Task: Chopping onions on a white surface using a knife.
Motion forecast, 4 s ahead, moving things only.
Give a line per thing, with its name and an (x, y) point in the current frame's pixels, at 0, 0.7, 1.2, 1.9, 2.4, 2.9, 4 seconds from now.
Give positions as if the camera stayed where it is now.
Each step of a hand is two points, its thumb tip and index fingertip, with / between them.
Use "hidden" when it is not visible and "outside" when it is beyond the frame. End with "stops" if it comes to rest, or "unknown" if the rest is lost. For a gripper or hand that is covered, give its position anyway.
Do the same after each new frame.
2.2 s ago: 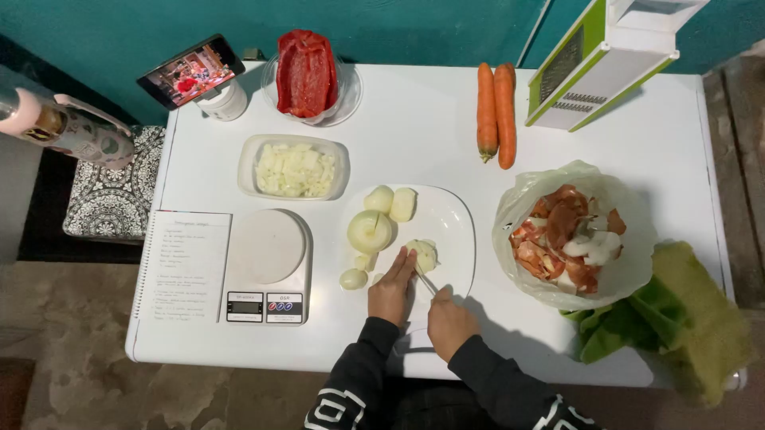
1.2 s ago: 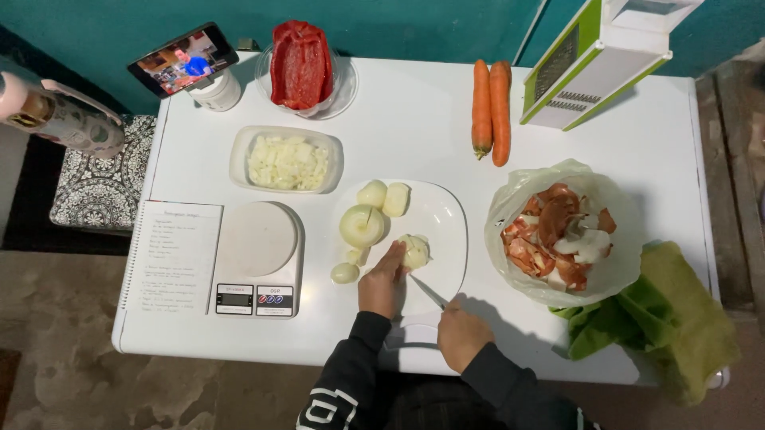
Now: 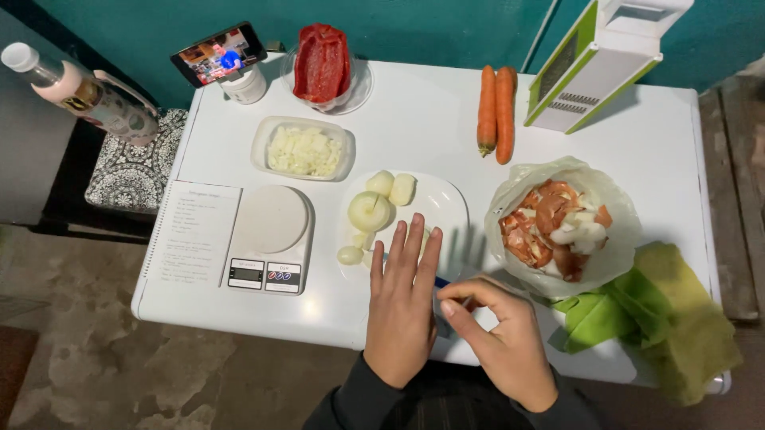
blue-handled knife: (438, 282) (438, 282) (438, 282) (438, 282) (438, 282) (438, 282) (495, 209)
left hand: (421, 295)/(433, 229) (432, 297)/(456, 231) (434, 276)/(438, 226) (421, 266)/(407, 220) (381, 251)/(368, 213) (411, 243)/(428, 220) (425, 244)/(428, 211)
right hand: (448, 306)/(445, 296) (533, 367)/(534, 367) unknown

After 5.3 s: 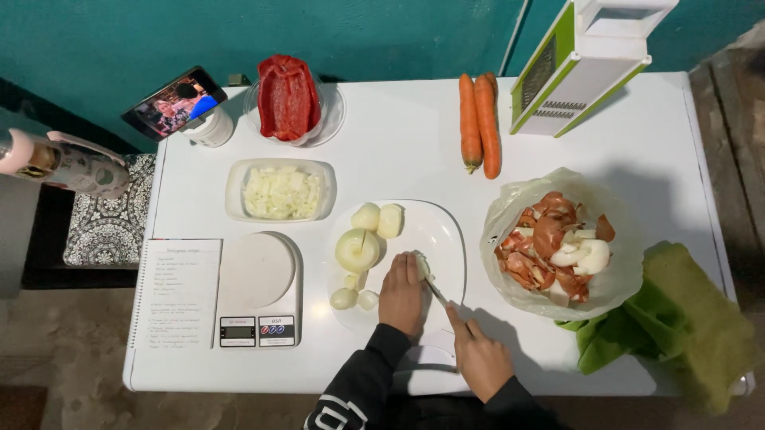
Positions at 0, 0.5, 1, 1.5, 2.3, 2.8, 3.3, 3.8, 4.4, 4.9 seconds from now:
blue-handled knife: (440, 296) (423, 275) (420, 280) (420, 282) (439, 296) (419, 280) (422, 282) (433, 290) (445, 310) (440, 309)
left hand: (420, 286)/(409, 253) (416, 286)/(408, 259) (416, 287)/(409, 260) (416, 285)/(415, 259) (420, 286)/(402, 253) (414, 284)/(402, 259) (417, 286)/(403, 262) (417, 285)/(402, 261) (408, 288)/(401, 260) (396, 307)/(402, 265)
right hand: (459, 337)/(452, 303) (435, 312)/(430, 281) (435, 311)/(430, 283) (433, 312)/(428, 281) (460, 338)/(451, 302) (438, 317)/(428, 281) (445, 315)/(433, 286) (461, 324)/(448, 294) (472, 337)/(460, 312) (465, 338)/(454, 311)

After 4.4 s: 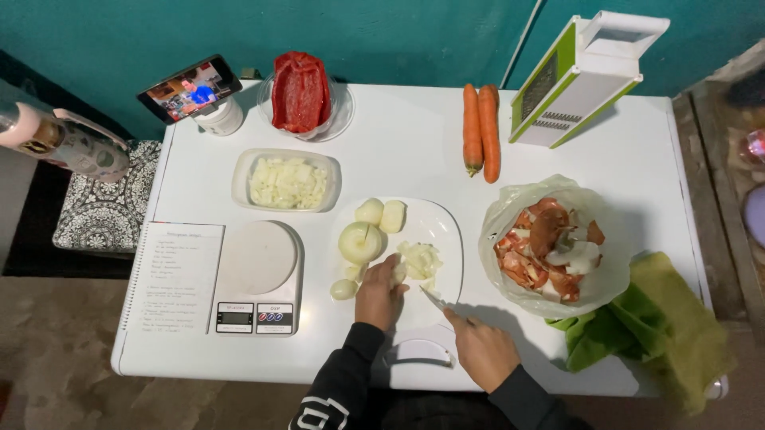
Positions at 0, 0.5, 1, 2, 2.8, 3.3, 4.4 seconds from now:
blue-handled knife: (439, 303) (434, 301) (430, 302) (417, 296) (396, 277) (407, 291) (402, 286)
left hand: (401, 286)/(395, 258) (389, 304)/(397, 262) (386, 306)/(394, 262) (398, 294)/(386, 263) (393, 292)/(391, 275) (394, 291)/(390, 272) (397, 289)/(384, 272)
right hand: (463, 333)/(451, 309) (457, 334)/(446, 308) (447, 334)/(440, 308) (432, 331)/(428, 297) (414, 315)/(406, 284) (425, 332)/(418, 298) (420, 327)/(414, 291)

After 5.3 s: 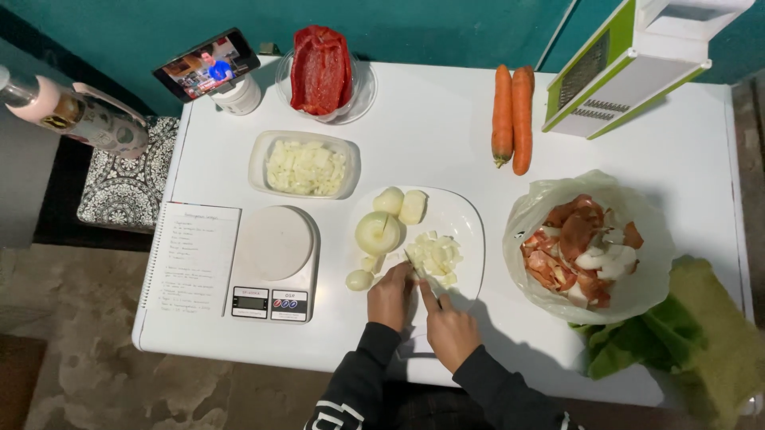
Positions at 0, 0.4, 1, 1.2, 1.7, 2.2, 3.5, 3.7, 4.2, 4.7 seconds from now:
blue-handled knife: (418, 275) (419, 275) (429, 288) (419, 277) (413, 270) (420, 282) (425, 290) (427, 292) (415, 289) (415, 293)
left hand: (411, 281)/(409, 264) (410, 282)/(408, 264) (415, 281)/(407, 265) (412, 279)/(407, 268) (410, 281)/(409, 275) (411, 279)/(409, 273) (390, 290)/(398, 269) (394, 287)/(402, 270) (403, 283)/(400, 282) (400, 281)/(395, 282)
right hand: (436, 318)/(428, 279) (438, 322)/(431, 284) (444, 336)/(442, 300) (432, 321)/(429, 283) (432, 315)/(424, 277) (441, 326)/(428, 286) (446, 329)/(441, 294) (444, 333)/(440, 298) (433, 338)/(424, 298) (435, 337)/(427, 300)

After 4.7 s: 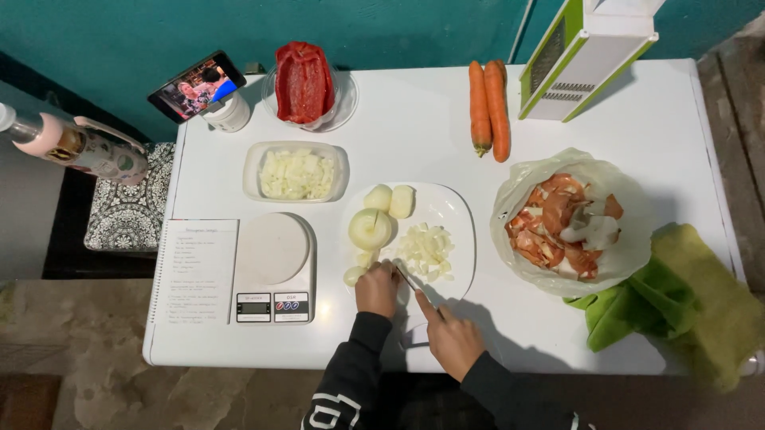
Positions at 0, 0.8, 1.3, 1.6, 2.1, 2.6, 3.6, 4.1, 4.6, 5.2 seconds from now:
blue-handled knife: (411, 284) (416, 280) (410, 288) (405, 285) (414, 278) (395, 280) (392, 281) (407, 268) (446, 279) (449, 273)
left hand: (397, 275)/(393, 276) (398, 279)/(389, 274) (394, 278)/(389, 279) (393, 278)/(389, 279) (384, 280)/(380, 272) (367, 286)/(372, 271) (371, 300)/(368, 270) (375, 298)/(367, 269) (425, 299)/(443, 270) (426, 291)/(432, 256)
right hand: (434, 326)/(423, 290) (441, 320)/(428, 286) (433, 326)/(422, 292) (429, 324)/(415, 288) (437, 316)/(423, 281) (424, 311)/(409, 280) (415, 311)/(404, 283) (425, 303)/(418, 270) (463, 303)/(465, 271) (462, 291)/(460, 281)

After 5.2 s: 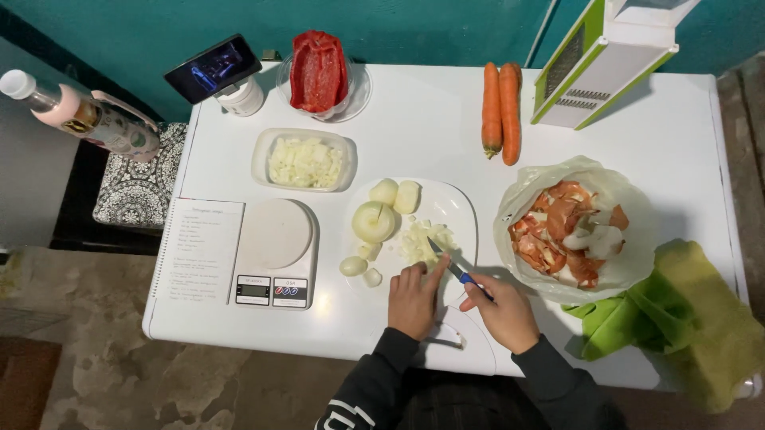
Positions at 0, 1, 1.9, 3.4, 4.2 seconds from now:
blue-handled knife: (455, 269) (471, 290) (469, 287) (447, 270) (452, 263)
left hand: (431, 286)/(439, 251) (413, 283)/(419, 266) (429, 257)/(429, 253) (414, 277)/(413, 267) (417, 288)/(413, 276)
right hand: (468, 287)/(466, 278) (483, 305)/(483, 292) (480, 304)/(478, 287) (445, 293)/(452, 281) (443, 284)/(443, 281)

